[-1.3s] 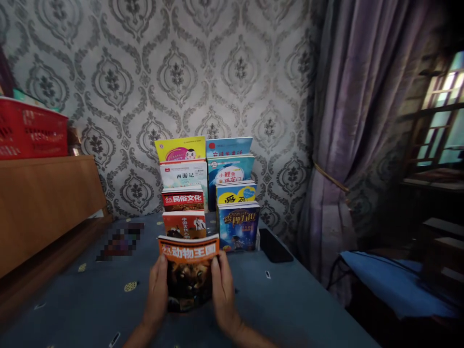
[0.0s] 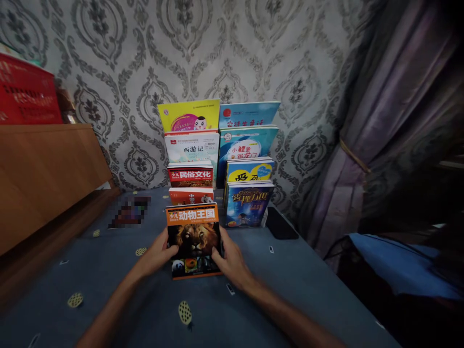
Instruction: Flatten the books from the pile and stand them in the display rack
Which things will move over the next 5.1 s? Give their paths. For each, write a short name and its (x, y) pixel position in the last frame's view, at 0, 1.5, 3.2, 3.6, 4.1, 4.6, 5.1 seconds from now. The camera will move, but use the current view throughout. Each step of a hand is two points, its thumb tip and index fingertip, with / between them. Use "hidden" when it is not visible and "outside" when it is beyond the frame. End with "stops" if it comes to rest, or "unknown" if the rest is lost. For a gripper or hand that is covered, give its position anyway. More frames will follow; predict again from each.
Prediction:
orange lion-cover book (动物王国): (194, 242) (193, 208) stops
Great Wall book with black back cover (名胜典故): (130, 212) (130, 212) (129, 212) (132, 282) (151, 316) (183, 318) (200, 294)
left hand: (178, 246)/(183, 224) (175, 208)/(176, 209) (145, 223)/(143, 220) (142, 228)/(142, 230) (159, 245)/(158, 236) (172, 254)/(176, 249) (178, 269)/(184, 258)
right hand: (213, 248)/(210, 223) (211, 218)/(209, 206) (210, 254)/(203, 240) (209, 253)/(202, 240) (188, 280)/(179, 275) outside (187, 300)/(176, 293)

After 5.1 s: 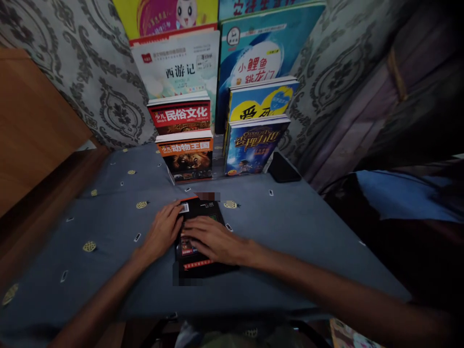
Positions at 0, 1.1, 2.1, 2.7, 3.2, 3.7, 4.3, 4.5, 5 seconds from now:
left hand: (180, 217)/(185, 208) (184, 216)/(189, 205) (196, 213)/(201, 201) (217, 240)/(228, 228) (223, 280)/(241, 272) (201, 295)/(222, 278) (173, 303)/(185, 277) (166, 299)/(168, 274) (194, 322)/(187, 264)
right hand: (190, 240)/(180, 236) (206, 215)/(204, 196) (216, 198)/(208, 187) (215, 199)/(209, 188) (213, 201)/(207, 190) (211, 210)/(206, 197) (177, 233)/(165, 228) (183, 259)/(165, 255) (208, 294)/(189, 274)

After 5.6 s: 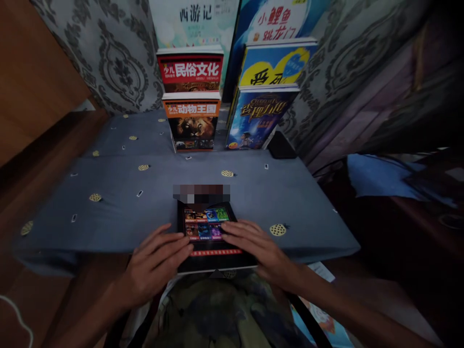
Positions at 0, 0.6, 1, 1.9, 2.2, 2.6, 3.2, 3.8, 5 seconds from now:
Great Wall book with black back cover (名胜典故): (210, 227) (199, 168) (202, 187) (203, 188) (204, 187) (203, 188) (203, 186) (205, 185) (194, 185)
left hand: (176, 259)/(193, 248) (178, 167)/(178, 159) (179, 181)/(179, 176) (184, 175)/(186, 165) (185, 175)/(187, 165) (197, 169)/(202, 163) (211, 175)/(226, 172) (216, 208)/(234, 210) (221, 185)/(213, 184)
right hand: (239, 251)/(222, 233) (222, 177)/(217, 172) (223, 185)/(219, 176) (213, 172)/(206, 159) (218, 164)/(211, 156) (222, 156)/(214, 151) (222, 154)/(214, 151) (221, 157)/(213, 154) (230, 163)/(219, 167)

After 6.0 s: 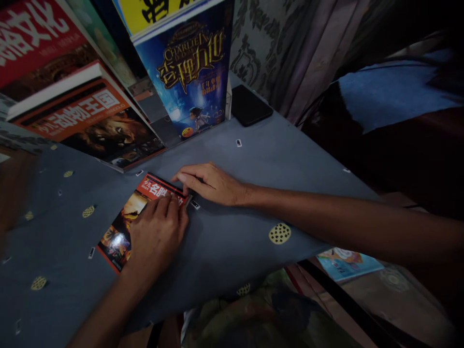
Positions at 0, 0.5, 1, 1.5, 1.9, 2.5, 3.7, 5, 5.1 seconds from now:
Great Wall book with black back cover (名胜典故): (143, 225) (137, 227) (137, 227) (141, 211) (139, 210) (138, 213) (136, 214) stops
left hand: (181, 204)/(177, 201) (178, 207)/(176, 206) (162, 201)/(169, 190) (150, 193)/(154, 180) (154, 198)/(160, 184) (170, 252)/(172, 229) (158, 247)/(169, 231) (153, 232)/(163, 213) (149, 220)/(158, 201)
right hand: (176, 175)/(178, 192) (178, 202)/(183, 203) (176, 201)/(178, 200) (161, 182)/(152, 173) (162, 184)/(153, 173) (161, 183)/(153, 173) (163, 220)/(148, 216) (166, 260)/(179, 255) (167, 260)/(178, 256)

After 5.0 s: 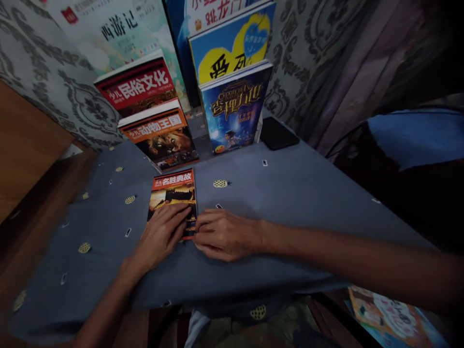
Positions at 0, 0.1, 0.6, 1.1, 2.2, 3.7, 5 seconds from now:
left hand: (184, 223)/(194, 210) (181, 213)/(190, 199) (164, 187)/(167, 180) (163, 187)/(166, 180) (172, 186)/(174, 178) (185, 183)/(197, 172) (185, 190)/(197, 178)
right hand: (194, 246)/(203, 247) (195, 246)/(202, 247) (196, 240)/(198, 245) (187, 195)/(182, 183) (186, 193)/(181, 182) (190, 189)/(185, 187) (195, 205)/(187, 196)

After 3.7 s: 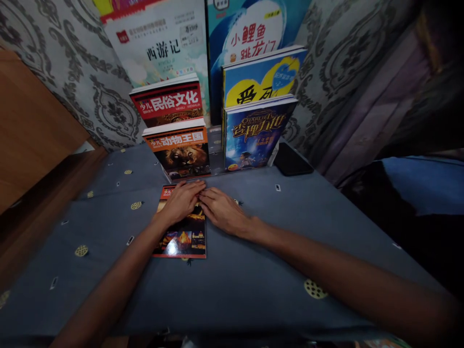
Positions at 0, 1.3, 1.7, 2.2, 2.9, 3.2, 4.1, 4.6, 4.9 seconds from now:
left hand: (194, 195)/(207, 186) (194, 203)/(207, 193) (192, 213)/(208, 205) (195, 212)/(208, 209) (191, 213)/(206, 212) (192, 213)/(206, 210) (194, 212)/(208, 210) (192, 215)/(209, 213) (192, 216)/(209, 217)
right hand: (200, 203)/(194, 200) (204, 221)/(195, 210) (203, 232)/(194, 223) (204, 233)/(193, 223) (199, 271)/(193, 238) (201, 257)/(193, 236) (211, 245)/(199, 236) (210, 245)/(199, 237) (211, 243)/(201, 240)

